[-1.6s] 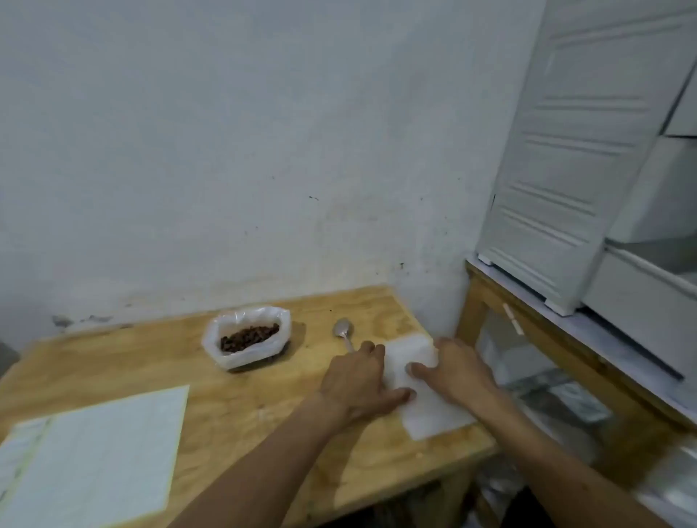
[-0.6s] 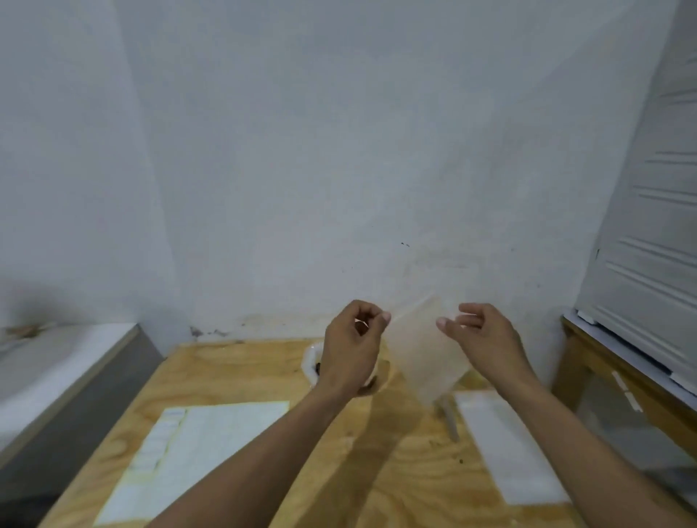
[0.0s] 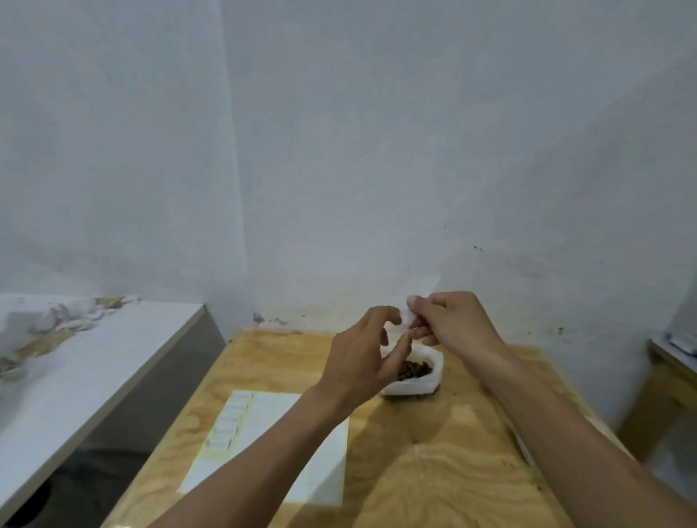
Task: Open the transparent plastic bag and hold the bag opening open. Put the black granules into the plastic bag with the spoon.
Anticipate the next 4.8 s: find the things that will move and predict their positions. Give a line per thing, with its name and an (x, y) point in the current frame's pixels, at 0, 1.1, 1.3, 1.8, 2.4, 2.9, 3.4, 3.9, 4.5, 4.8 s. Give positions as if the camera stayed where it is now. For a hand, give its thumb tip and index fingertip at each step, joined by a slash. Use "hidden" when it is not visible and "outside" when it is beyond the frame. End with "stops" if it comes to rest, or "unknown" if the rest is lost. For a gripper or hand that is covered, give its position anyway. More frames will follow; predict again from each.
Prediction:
transparent zip plastic bag: (412, 321) (372, 328) (389, 318) (388, 335) (381, 336) (389, 337) (413, 349) (371, 339) (352, 345) (362, 350)
metal spoon: (518, 444) (518, 444) (518, 444) (518, 444) (518, 444) (518, 444) (515, 413) (470, 334) (432, 333) (444, 340)
left hand: (408, 331)/(397, 318) (347, 315)/(361, 326) (382, 321)/(385, 328) (386, 362)/(380, 300) (408, 360)/(383, 307) (412, 352)/(389, 308) (440, 363)/(419, 316) (396, 349)/(372, 307) (377, 359)/(354, 316) (385, 364)/(363, 321)
right hand: (411, 298)/(409, 320) (380, 321)/(381, 341) (386, 315)/(389, 305) (409, 332)/(391, 336) (384, 332)/(381, 328) (422, 317)/(419, 322) (499, 399)/(520, 403) (470, 332)/(466, 342) (443, 317)/(441, 330) (452, 318)/(446, 319)

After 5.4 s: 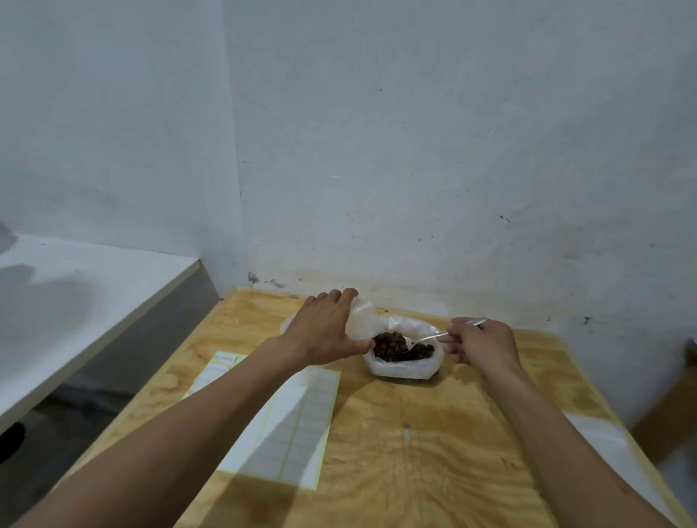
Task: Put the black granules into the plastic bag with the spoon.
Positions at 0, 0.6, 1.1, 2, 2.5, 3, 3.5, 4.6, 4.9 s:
transparent zip plastic bag: (351, 323) (338, 318) (335, 325) (325, 329) (319, 321) (313, 317) (338, 329) (308, 325) (308, 326)
metal spoon: (436, 336) (410, 288) (429, 285) (432, 331) (400, 288) (404, 268) (436, 332) (389, 279) (419, 271)
left hand: (375, 338)/(355, 288) (362, 333)/(343, 283) (362, 342)/(343, 290) (353, 349)/(337, 290) (349, 336)/(331, 281) (341, 328)/(322, 282) (362, 350)/(347, 294) (347, 327)/(330, 287) (350, 318)/(329, 281)
right hand: (456, 331)/(451, 328) (432, 280)/(430, 278) (452, 268)/(447, 268) (458, 324)/(450, 320) (423, 274)/(420, 271) (426, 256)/(423, 257) (453, 320)/(444, 317) (408, 268)/(405, 270) (441, 257)/(437, 258)

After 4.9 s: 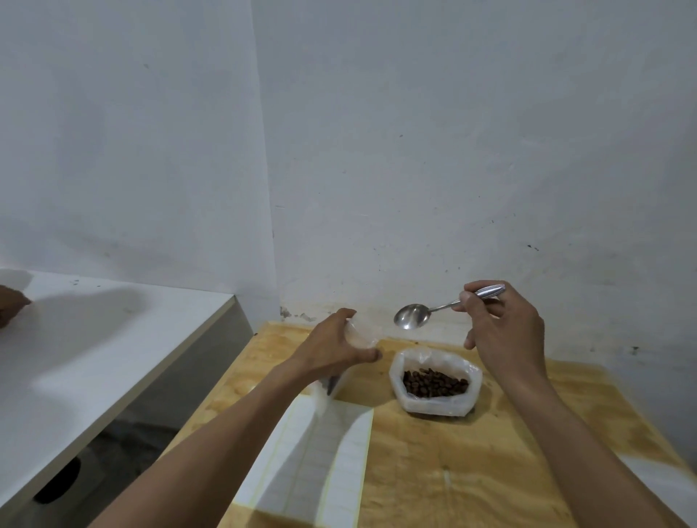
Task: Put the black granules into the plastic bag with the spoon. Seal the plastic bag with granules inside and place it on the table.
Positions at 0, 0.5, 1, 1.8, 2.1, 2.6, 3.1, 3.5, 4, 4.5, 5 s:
transparent zip plastic bag: (340, 361) (369, 341) (398, 332) (379, 369) (370, 368) (361, 357) (339, 346) (317, 357) (316, 359) (297, 351) (297, 351)
metal spoon: (449, 305) (452, 411) (447, 406) stops
left hand: (382, 352)/(359, 315) (398, 295)/(362, 291) (415, 269)/(381, 276) (378, 306)/(385, 315) (366, 305)/(374, 310) (350, 294)/(356, 297) (314, 336)/(307, 334) (293, 354)/(284, 354) (295, 349)/(286, 354) (351, 322)/(344, 311) (633, 497)/(581, 440)
right hand: (470, 290)/(467, 292) (468, 430)/(437, 412) (396, 367)/(392, 354) (384, 313)/(387, 316) (384, 318)/(385, 324) (382, 309)/(412, 337) (347, 350)/(349, 357) (318, 356)/(335, 350) (317, 356)/(336, 354) (397, 316)/(409, 302) (691, 491)/outside

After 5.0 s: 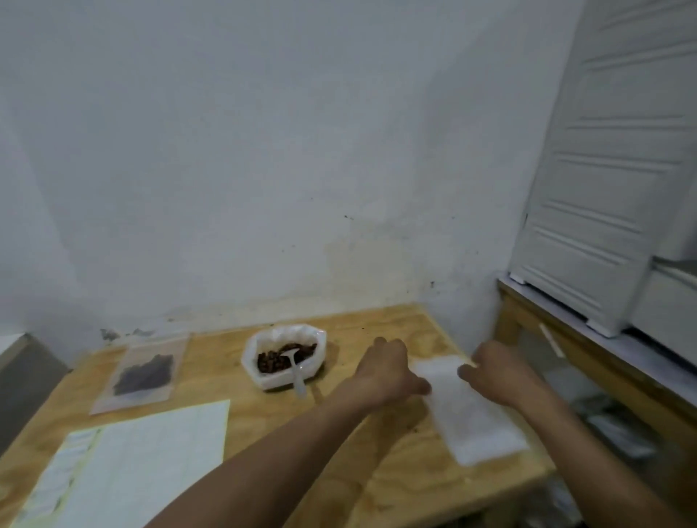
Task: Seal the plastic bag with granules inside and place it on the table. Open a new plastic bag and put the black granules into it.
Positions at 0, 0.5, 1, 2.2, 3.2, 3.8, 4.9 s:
transparent zip plastic bag: (466, 408) (467, 399) (415, 326) (216, 317) (229, 325) (229, 327) (233, 381)
metal spoon: (295, 370) (295, 370) (295, 370) (295, 370) (295, 370) (295, 370) (322, 340)
left hand: (430, 386)/(400, 360) (444, 419)/(407, 364) (375, 298)/(371, 297) (203, 307)/(212, 308) (238, 356)/(222, 293) (260, 337)/(230, 293) (277, 344)/(260, 349)
right hand: (460, 367)/(480, 383) (481, 387)/(493, 394) (443, 313)/(449, 304) (224, 297)/(228, 319) (254, 312)/(244, 304) (260, 305)/(248, 304) (330, 333)/(327, 347)

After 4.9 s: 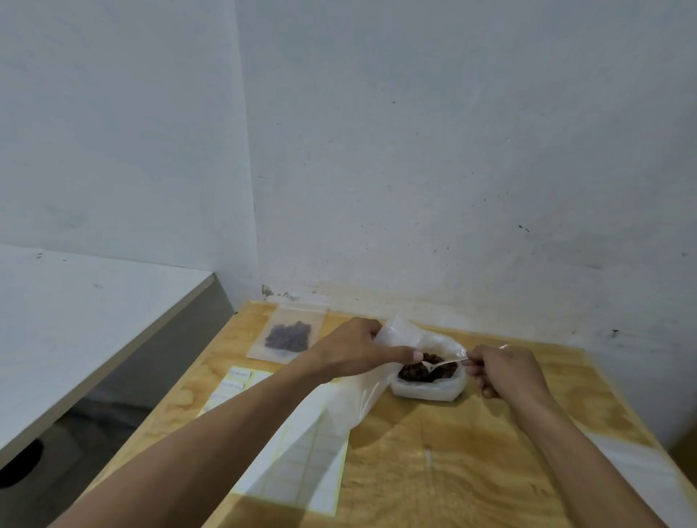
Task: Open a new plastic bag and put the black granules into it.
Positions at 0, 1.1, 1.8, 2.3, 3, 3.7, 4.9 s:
transparent zip plastic bag: (368, 376) (311, 344) (350, 354) (373, 362) (329, 349) (338, 348) (358, 359)
metal spoon: (460, 359) (411, 287) (480, 334) (480, 353) (432, 294) (485, 308) (484, 301)
left hand: (421, 354)/(395, 350) (362, 323)/(329, 317) (405, 330)/(369, 330) (425, 339)/(392, 338) (379, 327)/(352, 309) (388, 317)/(355, 314) (411, 338)/(380, 305)
right hand: (471, 356)/(465, 370) (429, 280)/(426, 306) (499, 320)/(513, 354) (496, 351)/(489, 363) (450, 290)/(442, 306) (499, 297)/(492, 322) (497, 297)/(489, 313)

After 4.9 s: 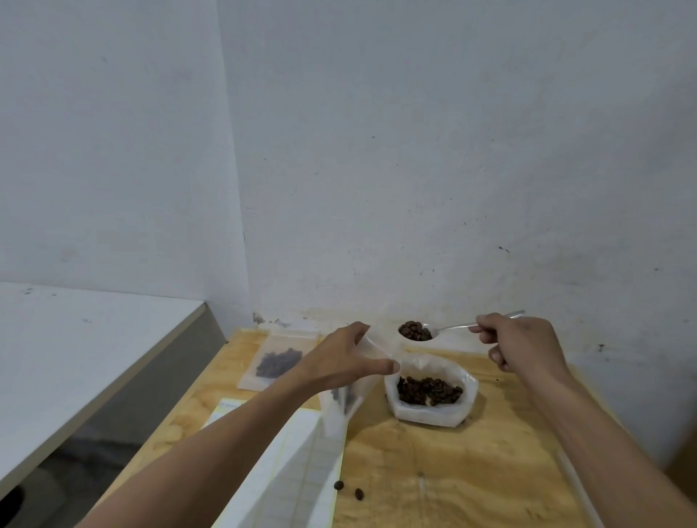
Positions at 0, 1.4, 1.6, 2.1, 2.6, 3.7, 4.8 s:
transparent zip plastic bag: (348, 385) (351, 363) (368, 371) (338, 389) (350, 395) (305, 339) (274, 356)
metal spoon: (462, 326) (442, 396) (452, 391) stops
left hand: (399, 362)/(369, 330) (387, 307)/(356, 309) (407, 304)/(362, 312) (344, 310)/(344, 326) (352, 323)/(353, 332) (287, 306)/(278, 322) (263, 347)/(252, 342)
right hand: (481, 318)/(474, 334) (425, 370)/(439, 401) (377, 369)/(380, 366) (374, 335)/(378, 328) (367, 337)/(370, 342) (326, 345)/(325, 357) (291, 368)/(300, 375)

